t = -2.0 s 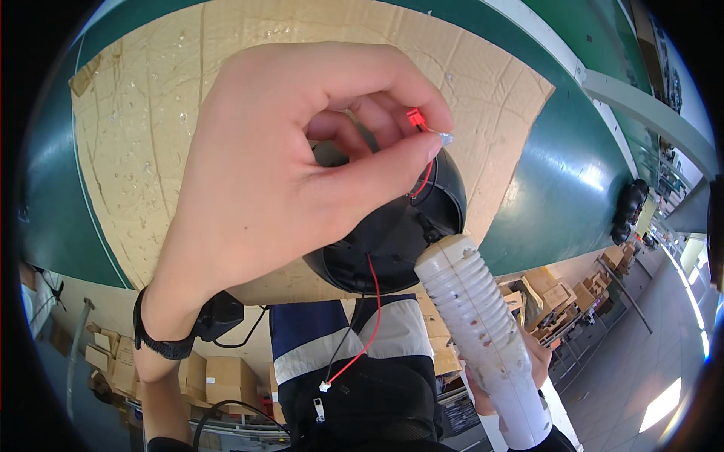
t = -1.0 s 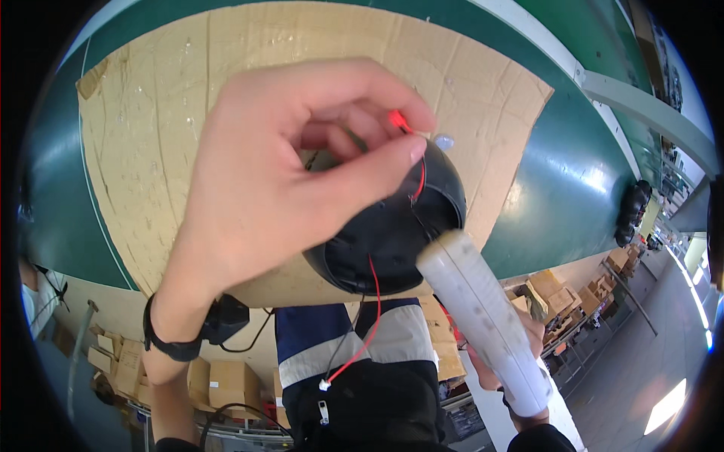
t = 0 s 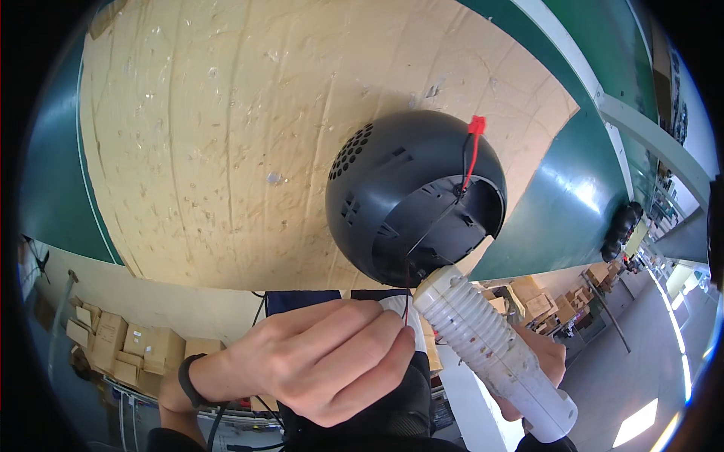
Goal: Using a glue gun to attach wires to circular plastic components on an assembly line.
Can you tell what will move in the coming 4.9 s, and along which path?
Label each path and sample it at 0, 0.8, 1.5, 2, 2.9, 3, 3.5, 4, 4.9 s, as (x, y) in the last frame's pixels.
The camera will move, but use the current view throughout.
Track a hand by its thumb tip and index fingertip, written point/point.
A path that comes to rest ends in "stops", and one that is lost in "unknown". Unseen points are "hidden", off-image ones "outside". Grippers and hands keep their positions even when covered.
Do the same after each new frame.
white hot glue gun: (493, 348) (493, 350) (498, 348) (493, 354) (496, 351) (495, 350) (491, 350) (472, 344) (481, 323)
round black plastic shell with wires: (415, 199) (417, 198) (417, 198) (417, 198) (417, 198) (417, 198) (430, 199) (403, 198) (410, 191)
left hand: (381, 342)/(399, 332) (380, 352)/(398, 335) (362, 301)/(382, 288) (399, 220)/(405, 181) (341, 217)/(345, 189) (325, 211)/(326, 187) (336, 214)/(343, 190) (300, 278)/(294, 259) (398, 187)/(394, 108)
right hand: (482, 370)/(490, 351) (481, 376)/(493, 354) (482, 370)/(496, 354) (477, 381)/(495, 368) (468, 368)/(490, 358) (466, 364)/(485, 353) (413, 300)/(432, 282) (448, 358)/(461, 339) (466, 352)/(468, 337)

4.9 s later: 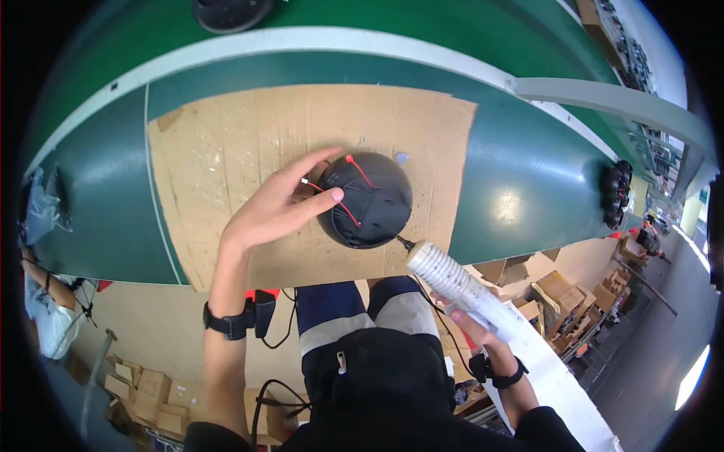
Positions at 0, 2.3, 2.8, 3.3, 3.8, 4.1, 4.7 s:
white hot glue gun: (455, 289) (508, 293) (477, 274) (469, 264) (453, 267) stops
round black plastic shell with wires: hidden outside (362, 199) (377, 202) stops
left hand: (341, 194)/(338, 155) outside (340, 219)/(322, 167) (379, 181)/(393, 166) (407, 159)/(413, 153) stops
right hand: (449, 316)/(446, 302) (491, 315)/(491, 308) (467, 299)/(463, 279) (455, 287)/(456, 267) (442, 284)/(449, 265) stops

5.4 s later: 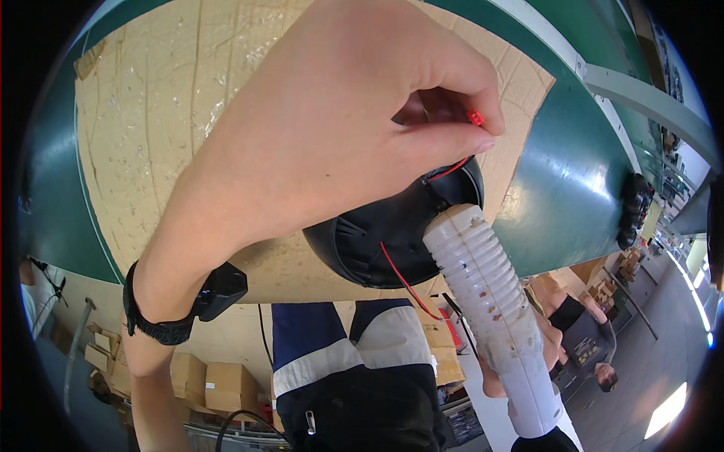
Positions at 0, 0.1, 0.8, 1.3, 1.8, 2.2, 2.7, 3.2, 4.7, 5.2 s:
white hot glue gun: (492, 316) (489, 314) (497, 316) (498, 315) (492, 321) (497, 309) (512, 324) (505, 311) (491, 342) (493, 334)
left hand: (472, 139)/(481, 135) (479, 143)/(490, 136) (385, 273)/(398, 259) (376, 292)/(393, 271) (358, 204)/(412, 142) (377, 339)/(405, 327) (373, 313)/(379, 305) (370, 317)/(396, 301) (361, 332)/(369, 320) (356, 331)/(365, 323)
right hand: (471, 337)/(485, 315) (471, 336)/(484, 315) (478, 335)/(490, 313) (475, 339)/(489, 316) (472, 345)/(485, 316) (471, 333)/(483, 305) (483, 342)/(496, 318) (476, 333)/(487, 311) (486, 362)/(493, 341) (485, 362)/(491, 340)

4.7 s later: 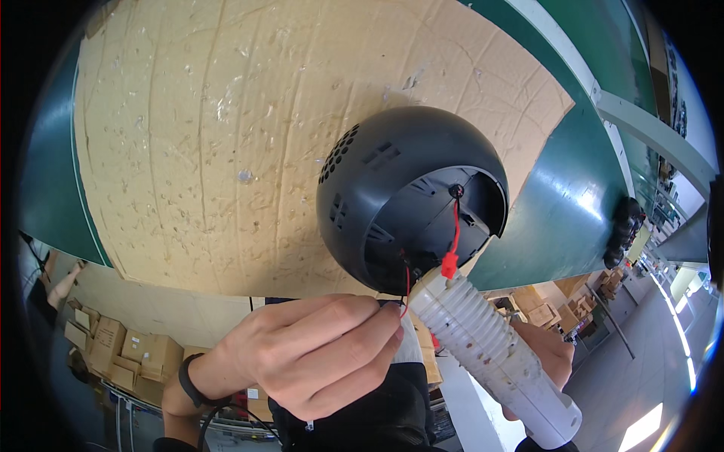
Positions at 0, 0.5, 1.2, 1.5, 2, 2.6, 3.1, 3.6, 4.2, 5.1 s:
white hot glue gun: (496, 353) (498, 344) (499, 355) (501, 355) (477, 357) (481, 361) (501, 358) (556, 366) (560, 327) (457, 268)
round black plastic shell with wires: (412, 200) (412, 200) (412, 200) (412, 200) (400, 193) (423, 199) (397, 183) (543, 205) (607, 249) (607, 249)
left hand: (376, 337)/(390, 326) (373, 336)/(389, 330) (404, 261)/(424, 245) (403, 254)/(419, 236) (384, 211)/(401, 174) (383, 205)/(393, 172) (344, 204)/(364, 102) (537, 203)/(535, 156) (456, 185)/(464, 157) (140, 172)/(134, 166)
right hand: (490, 371)/(498, 351) (488, 371)/(496, 350) (487, 380)/(494, 358) (484, 377)/(496, 352) (494, 380)/(503, 363) (454, 361)/(462, 345) (443, 350)/(451, 328) (520, 356)/(529, 336) (525, 319)/(533, 307) (416, 266)/(443, 234)

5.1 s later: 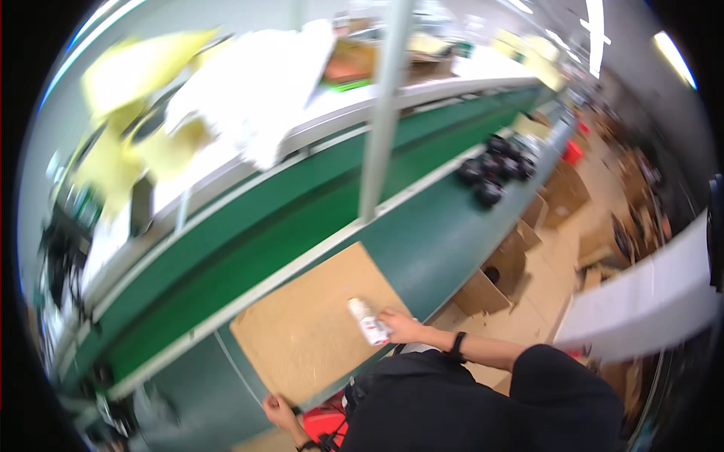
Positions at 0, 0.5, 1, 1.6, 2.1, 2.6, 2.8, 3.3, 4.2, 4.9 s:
white hot glue gun: (369, 322) (329, 319) (325, 327) stops
round black plastic shell with wires: (524, 168) (524, 168) (524, 168) (524, 168) (524, 168) (549, 195) (532, 241) (475, 297) hidden hidden
left hand: (277, 396)/(273, 397) (276, 386)/(267, 387) (397, 334)/(389, 332) (498, 304)/(495, 304) (536, 200)/(532, 192) (555, 204)/(540, 190) (541, 244)/(521, 242) (484, 292)/(470, 305) (550, 216)/(546, 215) (519, 166)/(514, 146)
right hand: (385, 337)/(375, 321) (346, 335)/(342, 323) (519, 385)/(519, 383) (564, 321)/(560, 321) (555, 202)/(554, 197) (524, 163)/(521, 156) (523, 161)/(519, 155) (526, 140)/(521, 135) (526, 163)/(522, 156) (523, 168)/(520, 159)

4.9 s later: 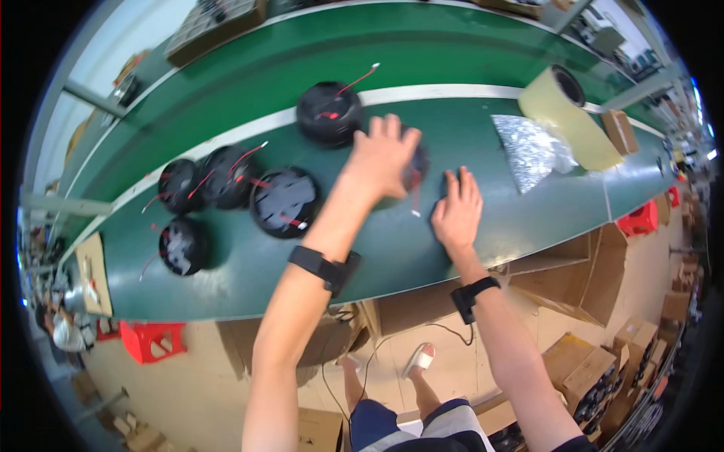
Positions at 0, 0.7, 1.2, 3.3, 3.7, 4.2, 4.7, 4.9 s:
round black plastic shell with wires: (398, 165) (316, 335) hidden (350, 304) (350, 304) hidden hidden hidden
round black plastic shell with wires: (329, 113) (329, 113) (329, 113) (334, 313) (328, 309) hidden hidden hidden
left hand: (396, 198)/(420, 133) (334, 347)/(305, 324) (350, 368)/(354, 349) (327, 313)/(317, 322) (334, 320)/(321, 318) (299, 327)/(300, 321) (271, 187)/(267, 188) (269, 194)/(271, 183)
right hand: (446, 201)/(451, 174) (463, 195)/(461, 171) (468, 196)/(467, 170) (531, 132)/(525, 116) (514, 155)/(509, 135) (465, 195)/(464, 171) (457, 199)/(457, 175) (458, 198)/(458, 173)

